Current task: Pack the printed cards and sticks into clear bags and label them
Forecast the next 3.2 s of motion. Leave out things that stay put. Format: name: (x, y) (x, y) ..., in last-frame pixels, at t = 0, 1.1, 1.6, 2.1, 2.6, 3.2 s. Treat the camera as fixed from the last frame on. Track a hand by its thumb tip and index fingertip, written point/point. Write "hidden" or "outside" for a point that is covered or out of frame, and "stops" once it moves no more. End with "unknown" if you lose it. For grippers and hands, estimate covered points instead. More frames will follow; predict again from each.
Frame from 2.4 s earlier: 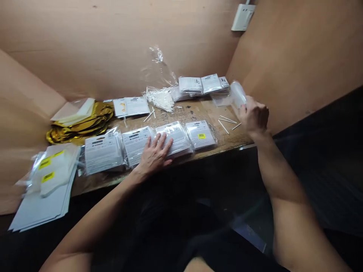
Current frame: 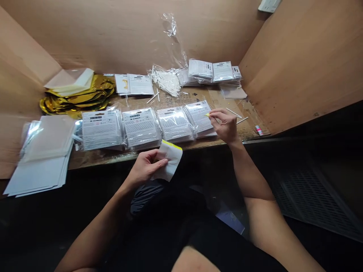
white backing sheet with yellow labels: (168, 160) (164, 148) (154, 143) (152, 146) (141, 162) (139, 155)
yellow barcode label: (208, 115) (206, 121) (201, 120) stops
yellow barcode label: hidden hidden (156, 150) (166, 139) (174, 128) hidden
left hand: (169, 162)/(169, 157) (165, 147)/(154, 135) (164, 155)/(161, 142) (156, 163)/(160, 147) (146, 155)/(142, 149) (148, 155)/(141, 142)
right hand: (208, 118)/(206, 120) (203, 127)/(199, 120) (164, 148)/(160, 147) (166, 151)/(162, 153) (172, 127)/(179, 129) (167, 130)/(167, 128)

